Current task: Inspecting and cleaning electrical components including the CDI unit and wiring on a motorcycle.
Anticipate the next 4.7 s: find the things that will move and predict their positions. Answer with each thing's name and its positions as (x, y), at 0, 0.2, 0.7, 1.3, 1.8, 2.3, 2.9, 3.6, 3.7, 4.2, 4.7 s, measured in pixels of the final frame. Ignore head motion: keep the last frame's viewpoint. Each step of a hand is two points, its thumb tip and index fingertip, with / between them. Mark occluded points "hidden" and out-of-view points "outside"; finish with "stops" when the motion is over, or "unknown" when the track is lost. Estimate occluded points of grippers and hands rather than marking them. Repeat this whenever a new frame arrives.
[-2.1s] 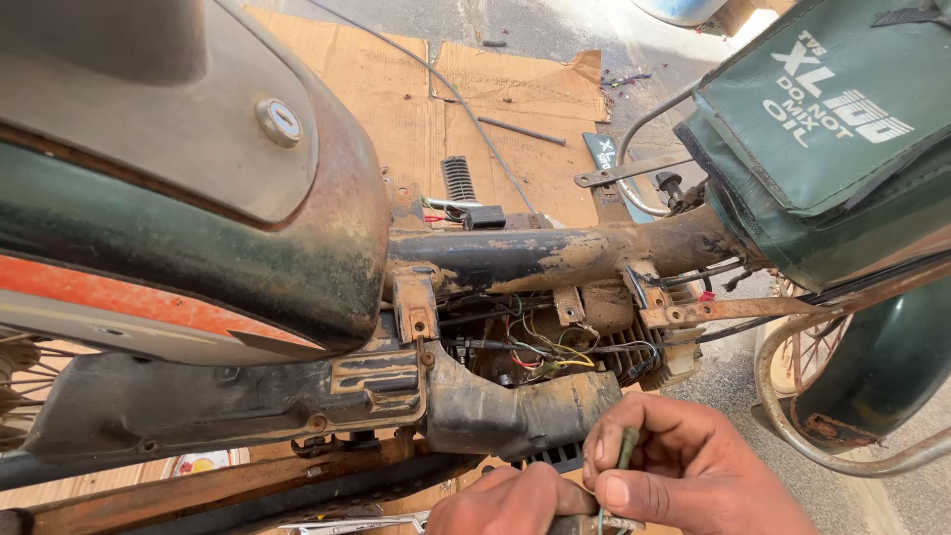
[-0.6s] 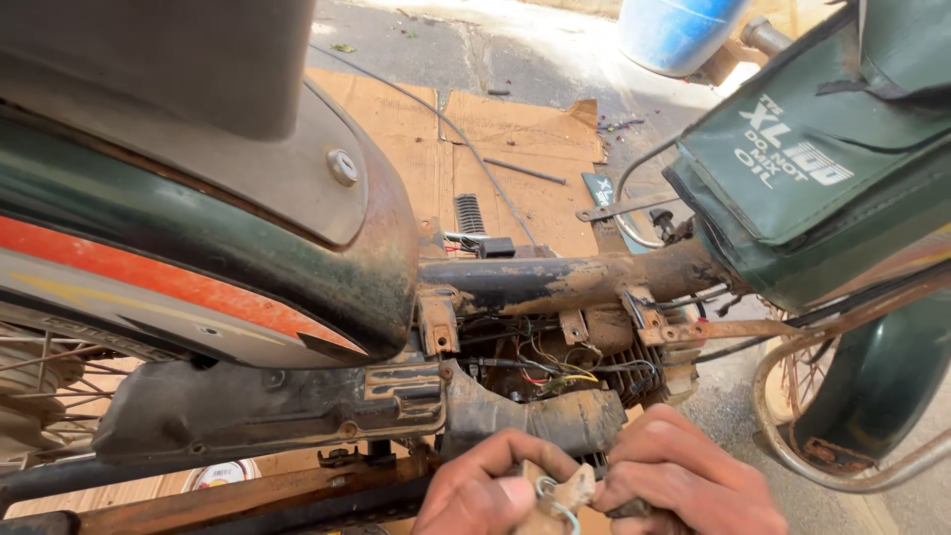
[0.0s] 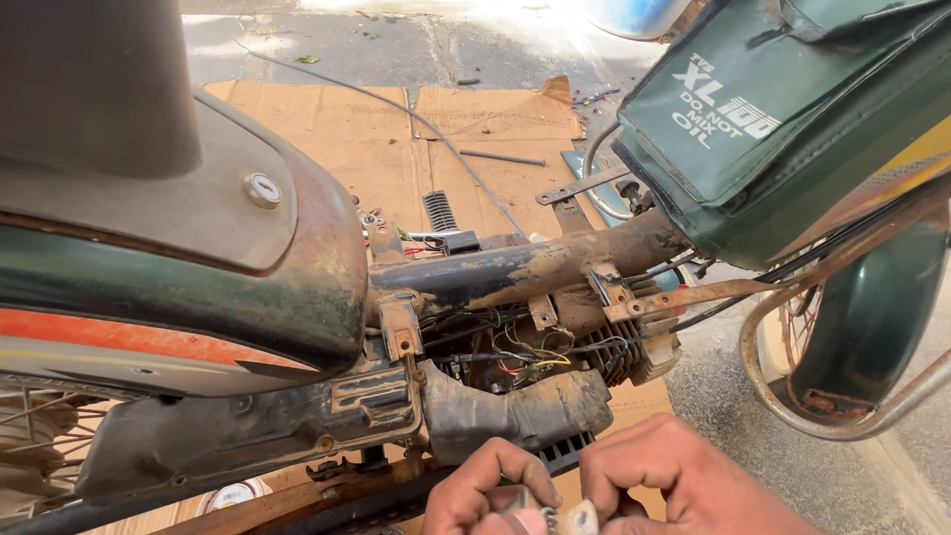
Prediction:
small dusty CDI unit with metal tab and green wire: (556, 525) (532, 527) (556, 526) (553, 506) (562, 508) (581, 518) (542, 496) (511, 480) (520, 480) (518, 459) (520, 477)
left hand: (518, 498)/(536, 490) (560, 513)/(553, 505) (560, 491)/(538, 479) (523, 476)/(537, 461) (517, 444)/(548, 455) (542, 441)/(559, 457) (523, 472)/(518, 424) (541, 458)/(499, 425) (541, 465)/(509, 430) (536, 466)/(497, 404) (519, 465)/(482, 426)
right hand: outside/(632, 518) outside/(643, 519) (600, 534)/(598, 523) (584, 485)/(599, 453) (594, 479)/(599, 450) (602, 461)/(615, 431) (666, 441)/(653, 407) (598, 448)/(595, 428) (605, 440)/(598, 422) (637, 435)/(630, 410) (668, 433)/(657, 403)

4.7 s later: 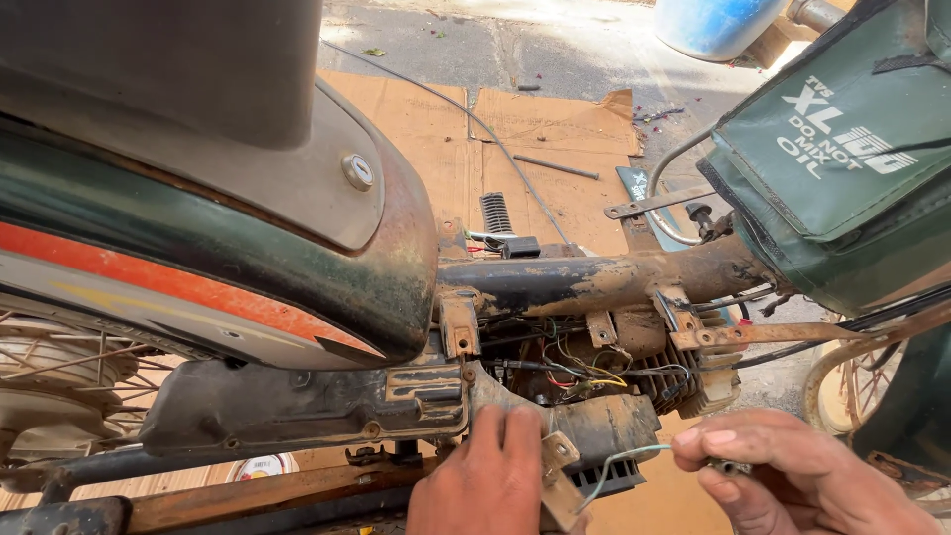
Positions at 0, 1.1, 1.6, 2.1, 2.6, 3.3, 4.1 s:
small dusty CDI unit with metal tab and green wire: (559, 484) (578, 493) (641, 528) (640, 508) (656, 509) (640, 472) (602, 480)
left hand: (555, 472)/(520, 427) outside/(526, 459) (626, 501)/(626, 473) (661, 533)/(647, 499) (654, 521)/(623, 518) (642, 492)/(626, 482) (628, 525)/(631, 446)
right hand: (725, 461)/(717, 429) (736, 436)/(698, 421) (756, 454)/(722, 430) (779, 437)/(746, 413) (755, 429)/(740, 403) (685, 440)/(669, 399) (672, 451)/(669, 436)

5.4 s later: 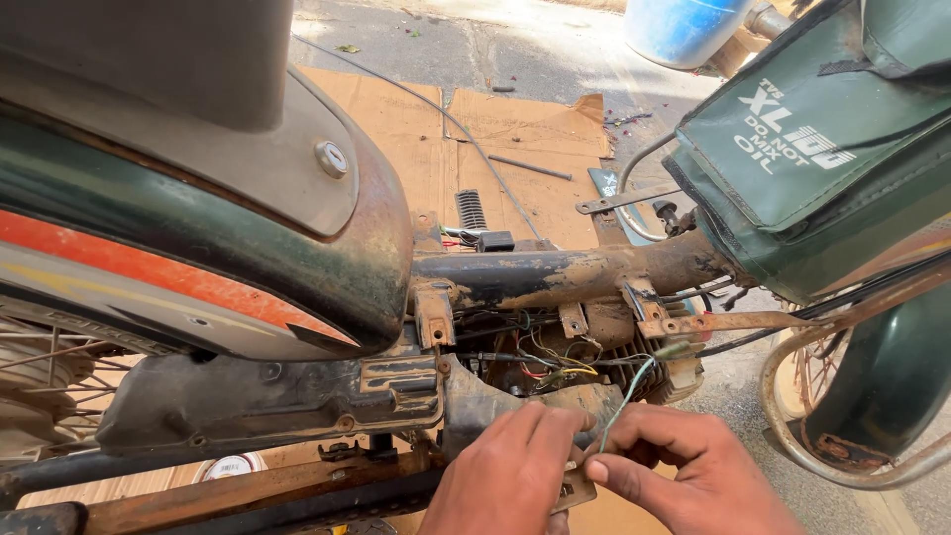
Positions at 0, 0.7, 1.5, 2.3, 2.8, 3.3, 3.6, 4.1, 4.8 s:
small dusty CDI unit with metal tab and green wire: (572, 487) (588, 498) (600, 485) outside outside (587, 483) (581, 482) (550, 457) (565, 300)
left hand: (557, 506)/(576, 420) (591, 499)/(591, 433) (604, 531)/(603, 430) outside/(610, 506) (599, 486)/(624, 508) (613, 522)/(577, 445) (608, 521)/(568, 450) (560, 491)/(546, 421) (558, 321)/(552, 284)
right hand: (599, 472)/(616, 475) (649, 492)/(639, 481) (633, 474)/(657, 464) (643, 516)/(660, 498) (670, 516)/(667, 516) (641, 467)/(657, 479) (642, 438)/(632, 424) (650, 446)/(642, 428) (727, 444)/(712, 416)

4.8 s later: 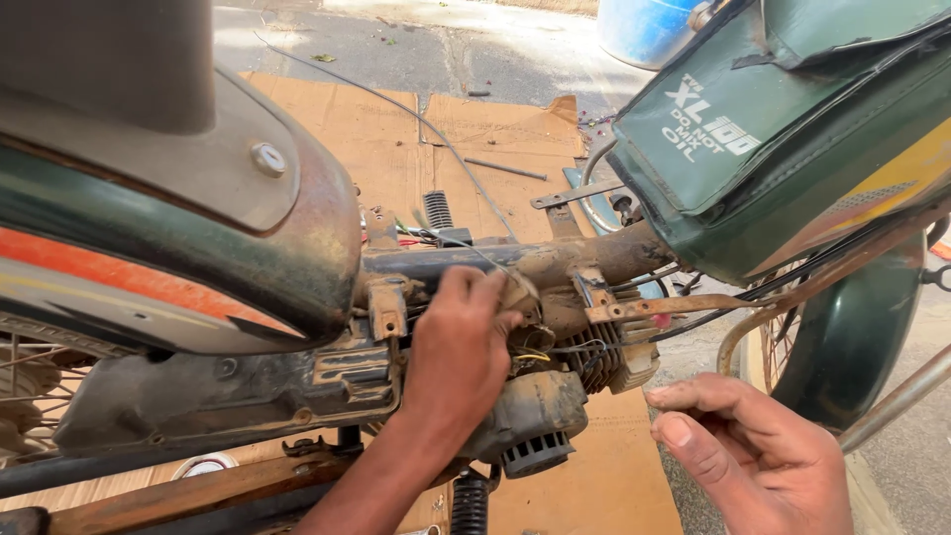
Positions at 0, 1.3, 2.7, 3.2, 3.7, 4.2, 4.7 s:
left hand: (511, 314)/(503, 277) (513, 315)/(494, 282) (503, 316)/(490, 282) (521, 314)/(495, 293) (521, 323)/(497, 302) stops
right hand: (677, 425)/(665, 399) (710, 453)/(709, 434) (732, 471)/(728, 450) (744, 477)/(732, 450) (755, 498)/(739, 469) (738, 466)/(732, 439) (709, 460)/(707, 441)

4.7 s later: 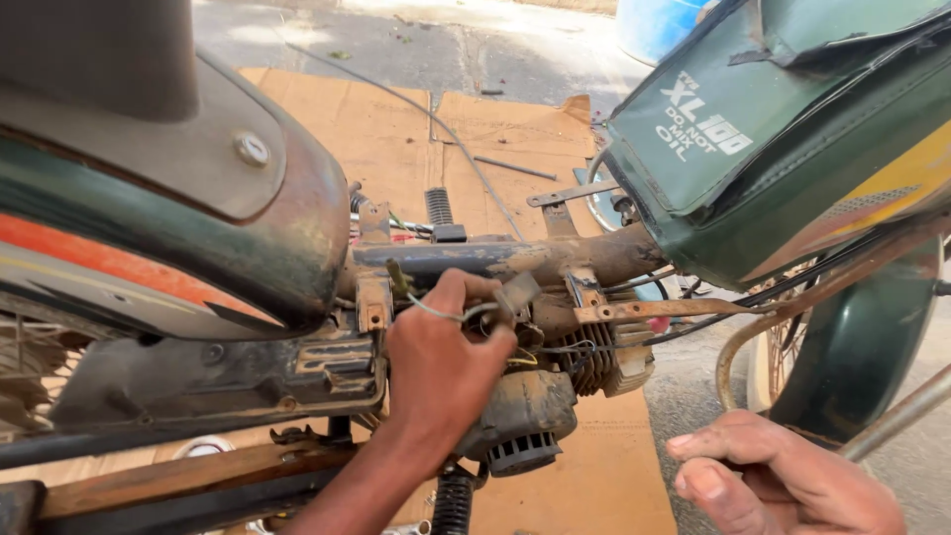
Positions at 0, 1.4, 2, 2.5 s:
small dusty CDI unit with metal tab and green wire: (516, 294) (554, 418) (521, 473) hidden
left hand: (504, 321)/(487, 294) (539, 453)/(542, 403) (502, 463)/(498, 454) (471, 481)/(466, 477)
right hand: (702, 469)/(701, 449) (620, 468)/(623, 414) (602, 457)/(617, 367) (587, 471)/(618, 368)

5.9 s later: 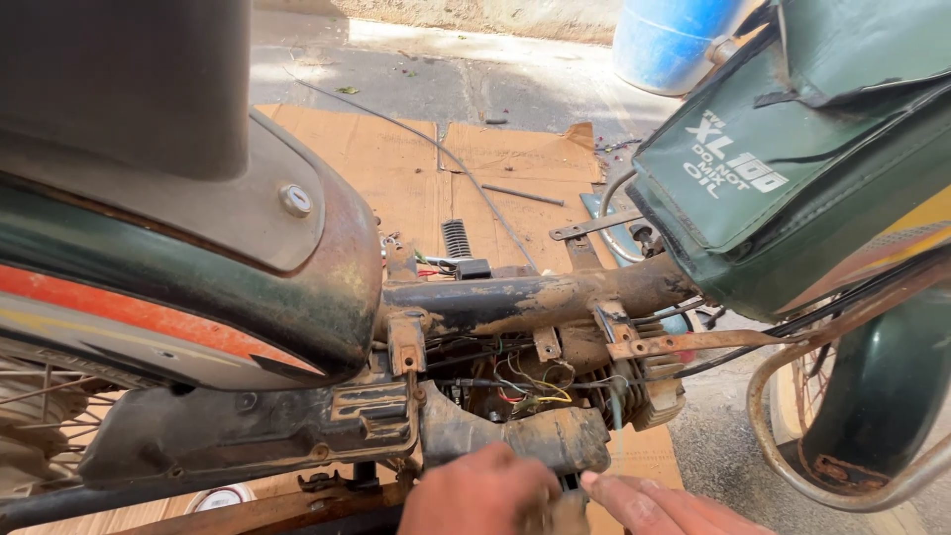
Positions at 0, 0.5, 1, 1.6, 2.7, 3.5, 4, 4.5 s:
small dusty CDI unit with metal tab and green wire: (562, 513) (516, 450) (528, 460) (537, 485) (515, 397) (512, 374) (519, 368) (520, 368)
left hand: (547, 509)/(542, 494) (530, 476)/(508, 412) (549, 493)/(504, 409) (553, 531)/(541, 441) (547, 404)/(521, 368) (527, 382)/(502, 339) (537, 386)/(507, 335) (539, 386)/(514, 336)
right hand: outside/(590, 495) (627, 523)/(589, 473) outside/(621, 467) outside/(614, 452) outside/(624, 455) outside/(622, 453) outside/(608, 473) outside/(610, 504)

